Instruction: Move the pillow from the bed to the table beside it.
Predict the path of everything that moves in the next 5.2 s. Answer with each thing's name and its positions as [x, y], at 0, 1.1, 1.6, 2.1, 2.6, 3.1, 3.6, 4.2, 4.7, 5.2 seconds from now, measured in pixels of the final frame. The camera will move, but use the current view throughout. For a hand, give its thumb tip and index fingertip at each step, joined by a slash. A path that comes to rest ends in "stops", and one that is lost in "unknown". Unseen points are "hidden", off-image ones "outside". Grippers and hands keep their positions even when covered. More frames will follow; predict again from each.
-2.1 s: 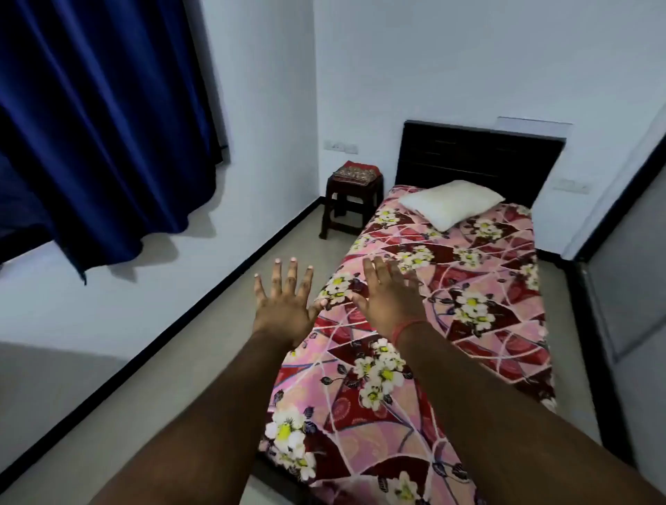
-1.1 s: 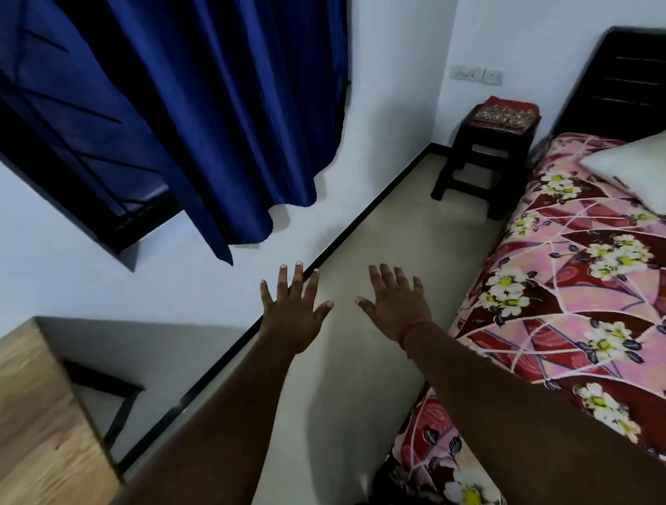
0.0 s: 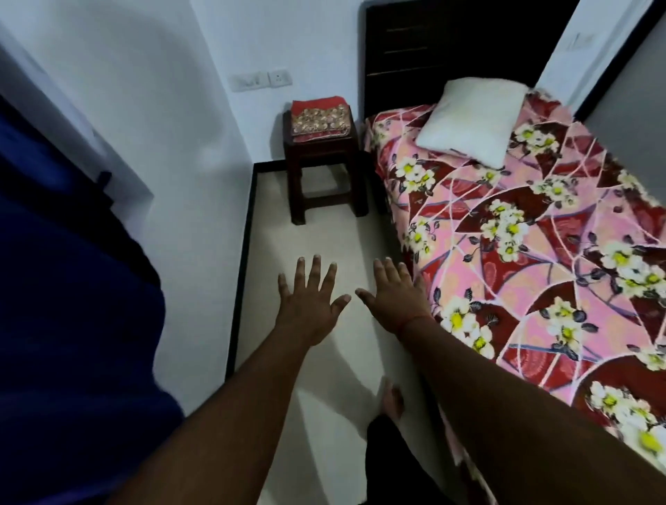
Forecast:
white pillow: [475, 120] [475, 120] [475, 120] [475, 120] [468, 118] [472, 98] [530, 80] [580, 185] [597, 393] outside
left hand: [347, 294]/[332, 260] [398, 87]/[396, 79] [421, 86]/[420, 71] [445, 97]/[438, 93] [454, 94]/[445, 108] [470, 59]/[465, 63] [541, 34]/[536, 43] [655, 131]/[657, 138] outside outside
right hand: [359, 287]/[378, 257] [412, 108]/[431, 104] [440, 98]/[457, 103] [485, 103]/[502, 111] [506, 108]/[504, 131] [509, 90]/[512, 110] [564, 79]/[567, 101] [617, 219]/[601, 269] [577, 498]/outside outside

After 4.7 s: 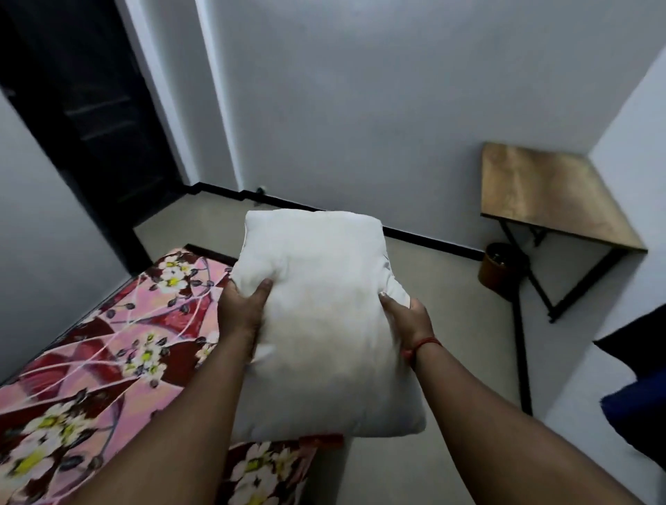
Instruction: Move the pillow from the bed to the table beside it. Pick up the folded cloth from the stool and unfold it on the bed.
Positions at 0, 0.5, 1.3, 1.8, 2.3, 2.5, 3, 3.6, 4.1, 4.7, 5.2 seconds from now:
white pillow: [323, 321] [424, 229] [541, 160] [569, 151] [572, 166] [574, 158] [574, 158] hidden hidden hidden hidden
left hand: [271, 280]/[255, 280] [389, 195]/[378, 197] [509, 142]/[496, 145] [540, 139]/[526, 140] [537, 160]/[512, 167] [541, 155]/[518, 157] [472, 144]/[454, 134] [344, 175]/[316, 172] [304, 250]/[274, 268] outside outside
right hand: [379, 295]/[382, 301] [470, 222]/[475, 230] [578, 160]/[588, 160] [606, 155]/[612, 157] [602, 170]/[612, 181] [594, 160]/[610, 161] [485, 140]/[489, 132] [347, 169]/[335, 156] [304, 244]/[271, 236] outside outside

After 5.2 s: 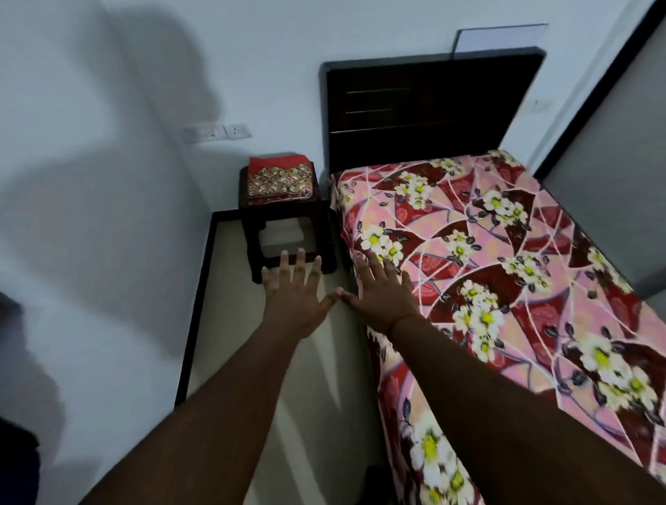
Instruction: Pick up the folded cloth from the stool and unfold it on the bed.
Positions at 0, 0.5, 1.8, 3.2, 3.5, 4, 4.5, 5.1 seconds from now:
red patterned cloth: [280, 178] [280, 178] [280, 178] [376, 155] [480, 184] [604, 444] outside hidden
left hand: [339, 287]/[316, 254] [284, 204]/[266, 190] [252, 189]/[257, 176] [391, 94]/[393, 92] [506, 82]/[504, 87] outside outside unknown
right hand: [339, 287]/[361, 252] [293, 202]/[309, 180] [271, 184]/[268, 177] [377, 172]/[390, 172] [448, 251]/[458, 250] outside outside unknown

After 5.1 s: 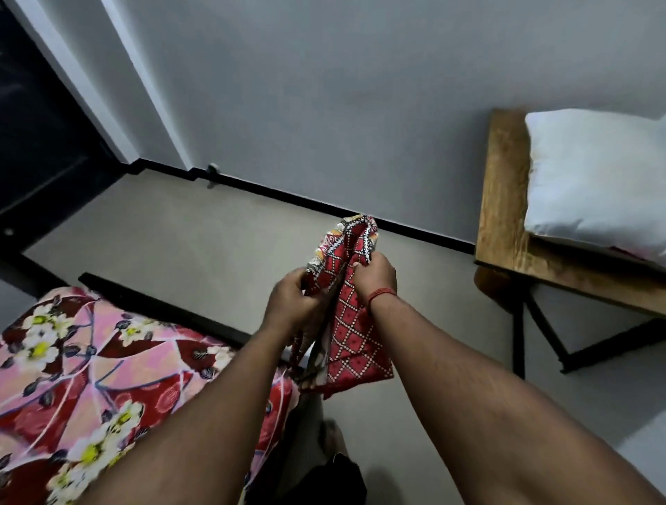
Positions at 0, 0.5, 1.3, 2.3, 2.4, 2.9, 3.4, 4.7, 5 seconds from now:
red patterned cloth: [341, 307] [377, 207] [257, 161] [106, 260] [101, 276] outside [78, 393] [91, 394] [89, 398]
left hand: [332, 289]/[324, 277] [373, 192]/[376, 187] [242, 141]/[236, 141] [68, 252]/[54, 263] [60, 276]/[45, 292] [21, 399]/[4, 406] [182, 365]/[181, 387] [97, 428]/[94, 455] [92, 454]/[97, 477]
right hand: [359, 263]/[358, 261] [390, 176]/[391, 175] [244, 138]/[240, 137] [64, 256]/[48, 269] [56, 277]/[41, 293] outside [91, 321]/[87, 337] [95, 382]/[91, 392] [90, 383]/[85, 391]

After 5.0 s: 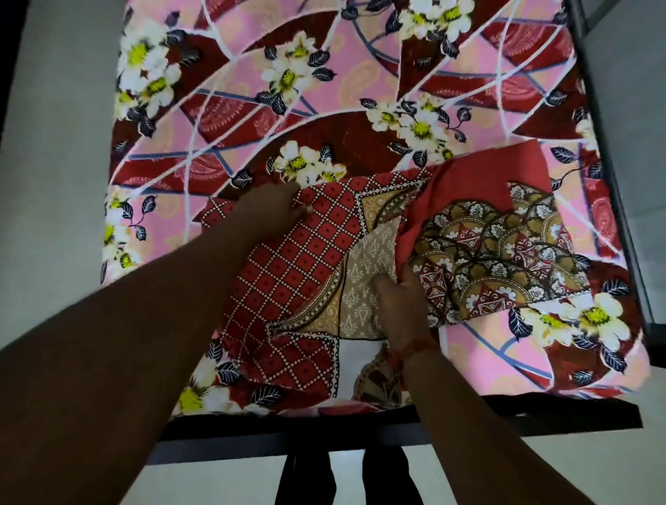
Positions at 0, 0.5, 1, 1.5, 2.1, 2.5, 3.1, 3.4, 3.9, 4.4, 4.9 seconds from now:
red patterned cloth: [385, 255] [301, 159] [341, 234] [347, 260] [347, 257] [343, 257] [347, 253] [358, 256] [357, 261] [284, 267] [259, 275]
left hand: [310, 207]/[293, 194] [172, 57]/[179, 64] [209, 278]/[212, 295] [210, 320]/[209, 340] [245, 339]/[228, 326] [453, 300]/[445, 311] [447, 315]/[440, 314] [386, 296]/[389, 300] [281, 296]/[285, 290] [66, 320]/[90, 320] [96, 287]/[122, 292]
right hand: [375, 274]/[372, 260] [354, 95]/[346, 72] [474, 269]/[472, 265] [479, 303]/[480, 285] [475, 335]/[474, 312] [432, 326]/[430, 303] [451, 325]/[452, 311] [500, 332]/[497, 318] [382, 315]/[398, 282] [137, 343]/[154, 300] [79, 432]/[121, 367]

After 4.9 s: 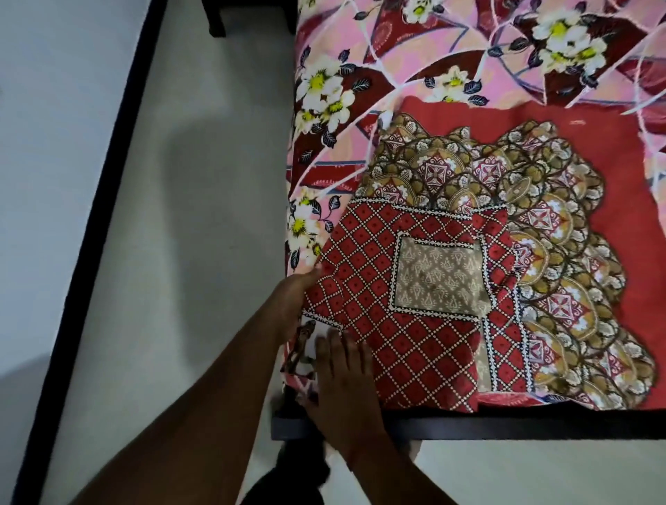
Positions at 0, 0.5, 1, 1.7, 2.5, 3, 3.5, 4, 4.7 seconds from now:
red patterned cloth: [473, 260] [444, 243] [471, 254] [431, 217] [452, 227] [473, 250] [478, 255] [507, 260] [534, 250]
left hand: [323, 266]/[333, 273] [313, 289]/[316, 266] [363, 198]/[372, 222] [314, 129]/[314, 118] [350, 214]/[364, 188] [487, 301]/[486, 272] [545, 344]/[534, 302] [658, 397]/[653, 331] outside/[639, 298]
right hand: [300, 394]/[325, 341] [282, 317]/[321, 294] [305, 307]/[320, 293] [267, 307]/[278, 286] [305, 276]/[311, 265] [483, 319]/[484, 314] [572, 351]/[582, 324] outside [658, 288]/[661, 291]

